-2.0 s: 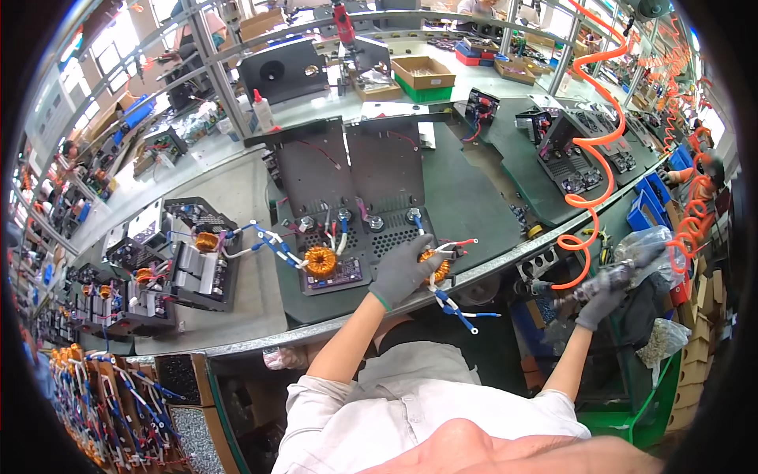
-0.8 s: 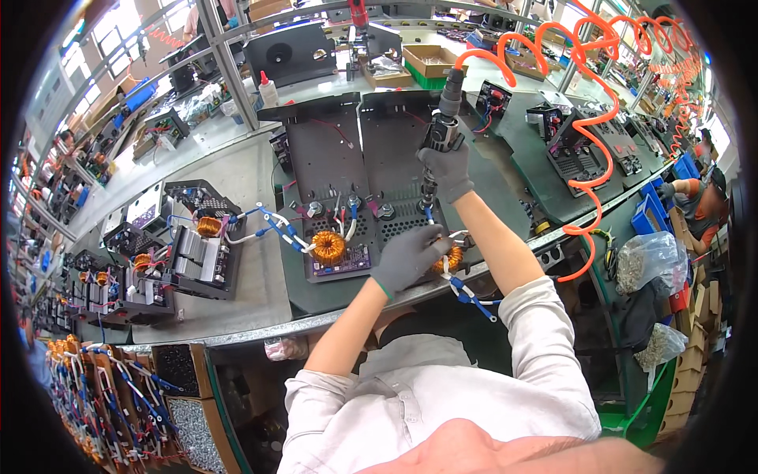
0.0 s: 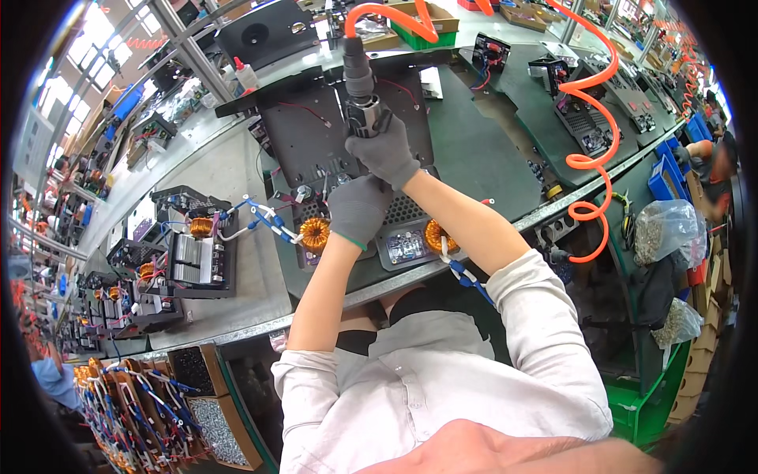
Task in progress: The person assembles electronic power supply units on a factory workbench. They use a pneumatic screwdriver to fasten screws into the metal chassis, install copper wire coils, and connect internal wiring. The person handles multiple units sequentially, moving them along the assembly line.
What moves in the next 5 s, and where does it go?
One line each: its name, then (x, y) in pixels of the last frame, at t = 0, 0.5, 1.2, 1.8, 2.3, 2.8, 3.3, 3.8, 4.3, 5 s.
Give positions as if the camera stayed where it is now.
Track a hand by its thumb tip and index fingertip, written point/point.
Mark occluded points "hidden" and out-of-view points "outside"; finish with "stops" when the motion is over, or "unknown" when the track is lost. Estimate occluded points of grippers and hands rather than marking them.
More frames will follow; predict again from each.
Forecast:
black pneumatic impact wrench: (364, 109) (360, 113) (279, 127) (246, 179) (221, 175) (237, 159) (198, 223) (623, 286) (566, 251) (624, 270)
black metal power supply chassis: (405, 178) (405, 178) (405, 178) (405, 178) (405, 178) (405, 178) (405, 178) (405, 178) (405, 178) (449, 173)
copper coil with blue and white leads: (442, 236) (442, 236) (442, 236) (442, 236) (442, 236) (442, 236) (442, 236) (442, 236) (442, 236) (479, 271)
copper coil with blue and white leads: (315, 233) (315, 233) (347, 236) (352, 260) (337, 259) (337, 259) (337, 259) (356, 258) stops
left hand: (390, 187)/(377, 192) (389, 197)/(376, 188) (354, 246)/(341, 220) (370, 263)/(350, 244) (311, 201)/(307, 210) (311, 209)/(308, 213) (349, 243)/(334, 228) (372, 269)/(353, 233) (432, 280)/(429, 238) (458, 280)/(467, 235)
right hand: (346, 138)/(350, 120) (350, 136)/(355, 119) (314, 130)/(321, 113) (322, 157)/(322, 144) (272, 165)/(273, 153) (262, 172)/(264, 161) (302, 174)/(300, 150) (607, 265)/(617, 263) (575, 235)/(581, 225) (488, 261)/(489, 232)

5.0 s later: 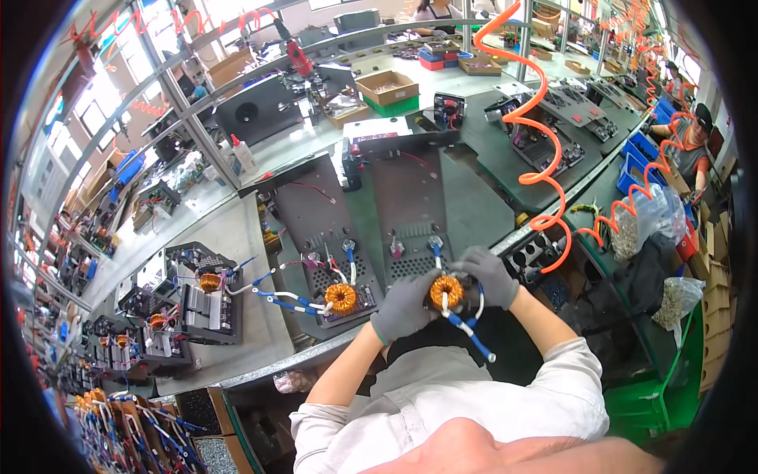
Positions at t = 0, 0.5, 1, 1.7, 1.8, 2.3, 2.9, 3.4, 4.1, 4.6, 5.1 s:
black metal power supply chassis: (412, 219) (450, 224) (445, 234) (452, 236) (454, 232) (456, 224) (429, 218) (434, 199) (442, 186) stops
black metal power supply chassis: (320, 239) (320, 239) (320, 239) (320, 239) (320, 239) (320, 239) (320, 239) (326, 243) (335, 240) (350, 263) (354, 259)
copper coil with blue and white leads: (447, 293) (442, 245) (461, 243) (442, 245) (445, 246) (438, 243) (428, 240) (425, 218) (420, 188) stops
copper coil with blue and white leads: (340, 297) (340, 297) (340, 297) (340, 297) (340, 297) (340, 297) (340, 297) (340, 297) (335, 316) (336, 285) (338, 272)
left hand: (437, 310)/(437, 269) (445, 210)/(444, 192) (392, 203)/(396, 201) (453, 319)/(436, 286) (455, 310)/(435, 281) (461, 243)/(430, 230) (337, 253)/(328, 235) (367, 325)/(365, 317) (309, 338)/(315, 334) (300, 257)/(313, 245) (327, 327)/(344, 322)
right hand: (462, 290)/(457, 264) (479, 258)/(469, 228) (470, 252)/(480, 234) (440, 261)/(431, 232) (442, 261)/(429, 239) (455, 260)/(443, 243) (437, 271)/(461, 241) (407, 200)/(436, 190) (343, 321)/(321, 303) (339, 286)/(325, 251) (365, 283)/(350, 223)

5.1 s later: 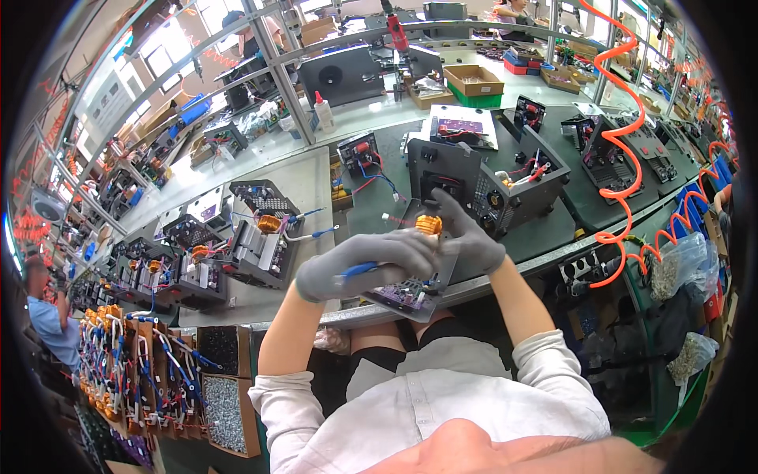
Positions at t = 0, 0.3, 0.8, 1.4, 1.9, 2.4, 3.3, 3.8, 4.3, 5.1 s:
black metal power supply chassis: (429, 228) (432, 226) (423, 233) (428, 240) (432, 221) (393, 214) (393, 198) stops
copper coil with blue and white leads: (428, 226) (421, 242) (424, 246) (424, 252) (410, 245) (394, 237) (374, 203) stops
left hand: (406, 276)/(423, 275) (362, 290)/(379, 297) (387, 226)/(395, 217) (414, 318)/(397, 286) (437, 244)/(413, 226) (309, 234)/(306, 226) (331, 320)/(335, 314) (295, 336)/(292, 335) (226, 404)/(223, 396) (415, 262)/(415, 256)
right hand: (438, 250)/(432, 193) (432, 249)/(425, 214) (448, 280)/(454, 262) (420, 265)/(414, 244) (431, 258)/(422, 234) (394, 266)/(409, 230) (489, 294)/(486, 280) (597, 277)/(581, 278) (587, 276)/(578, 277) (508, 341)/(490, 299)

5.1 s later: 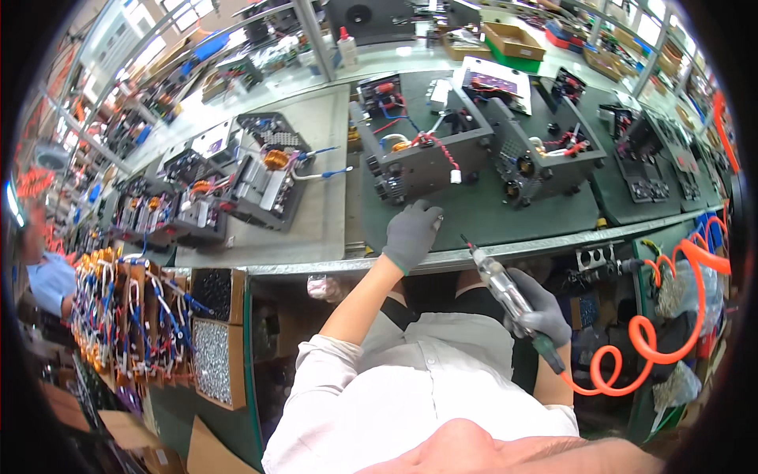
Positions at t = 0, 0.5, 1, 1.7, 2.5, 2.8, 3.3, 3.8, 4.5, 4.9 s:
silver pneumatic screwdriver: (507, 293) (474, 293) (453, 292) (440, 262) (441, 264) (465, 285) (455, 284) (451, 269) (436, 260) (432, 255)
left hand: (435, 218)/(436, 212) (396, 206)/(408, 211) (398, 213)/(414, 214) (406, 137)/(404, 138) (389, 139)/(386, 134) (412, 219)/(410, 215) (403, 200)/(418, 201) (383, 173)/(387, 181) (387, 135)/(387, 137) (385, 137)/(384, 136)
right hand: (525, 324)/(509, 272) (479, 314)/(458, 286) (452, 316)/(439, 274) (434, 281)/(432, 246) (436, 276)/(428, 246) (462, 302)/(451, 269) (452, 308)/(442, 268) (444, 295)/(442, 245) (429, 279)/(429, 237) (428, 263)/(418, 233)

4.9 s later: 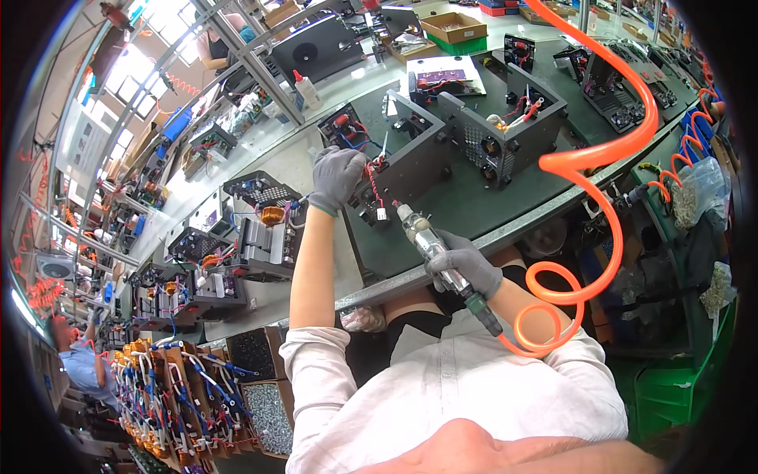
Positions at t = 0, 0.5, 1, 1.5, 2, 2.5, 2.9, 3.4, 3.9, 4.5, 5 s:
silver pneumatic screwdriver: (438, 257) (483, 264) (498, 266) (523, 262) (531, 268) (539, 259) (542, 259) (564, 239) (550, 236) (547, 235) (551, 252)
black metal power supply chassis: (505, 127) (505, 127) (505, 127) (505, 127) (505, 127) (505, 127) (505, 127) (505, 127) (521, 132) stops
left hand: (362, 163)/(361, 163) (358, 226)/(374, 227) (424, 209)/(442, 216) (435, 200)/(447, 201) (457, 197)/(444, 189) (472, 190)/(475, 181) (489, 195)/(492, 184) (525, 126)/(504, 114) (520, 115)/(493, 135) (523, 125)/(494, 134) (477, 140)/(467, 128)
right hand: (436, 265)/(420, 241) (475, 255)/(465, 255) (501, 268)/(481, 265) (530, 268)/(503, 260) (534, 269)/(514, 266) (550, 271)/(518, 250) (549, 276)/(523, 244) (567, 257)/(549, 227) (558, 254)/(538, 226) (548, 244)/(531, 217) (554, 260)/(532, 241)

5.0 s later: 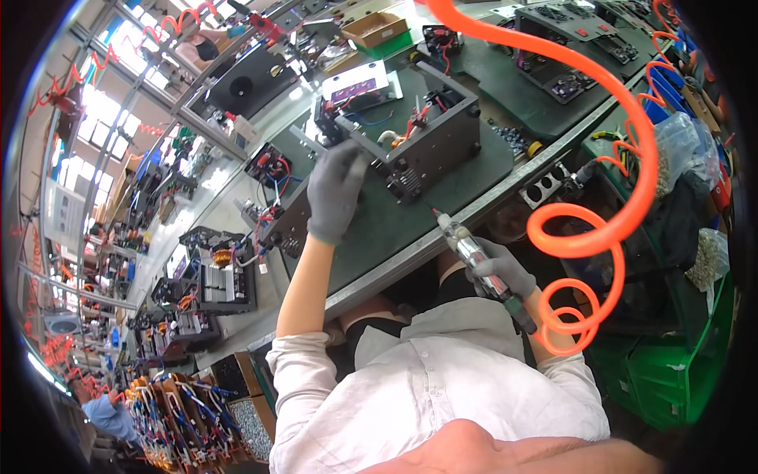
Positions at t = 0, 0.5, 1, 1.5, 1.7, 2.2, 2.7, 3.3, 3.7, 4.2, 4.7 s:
silver pneumatic screwdriver: (477, 260) (447, 281) (450, 275) (451, 271) (452, 269) (453, 270) (450, 273) (460, 265) (479, 240) (475, 229) (486, 229)
black metal power supply chassis: (422, 136) (422, 136) (422, 136) (422, 136) (422, 136) (422, 136) (422, 136) (422, 136) (423, 132) (424, 132) (424, 117)
left hand: (367, 163)/(359, 151) (346, 237)/(344, 236) (374, 211)/(382, 200) (389, 210)/(389, 196) (380, 204)/(387, 194) (380, 217)/(381, 204) (381, 213)/(380, 199) (391, 205)/(395, 189) (396, 136)/(399, 133) (397, 140)/(400, 140) (448, 141)/(450, 120)
right hand: (476, 271)/(459, 248) (450, 299)/(430, 273) (456, 300)/(434, 262) (456, 293)/(435, 255) (454, 291)/(434, 255) (452, 285)/(437, 257) (451, 291)/(435, 263) (467, 290)/(444, 250) (479, 259)/(465, 223) (474, 245)/(459, 213) (478, 231)/(462, 214)

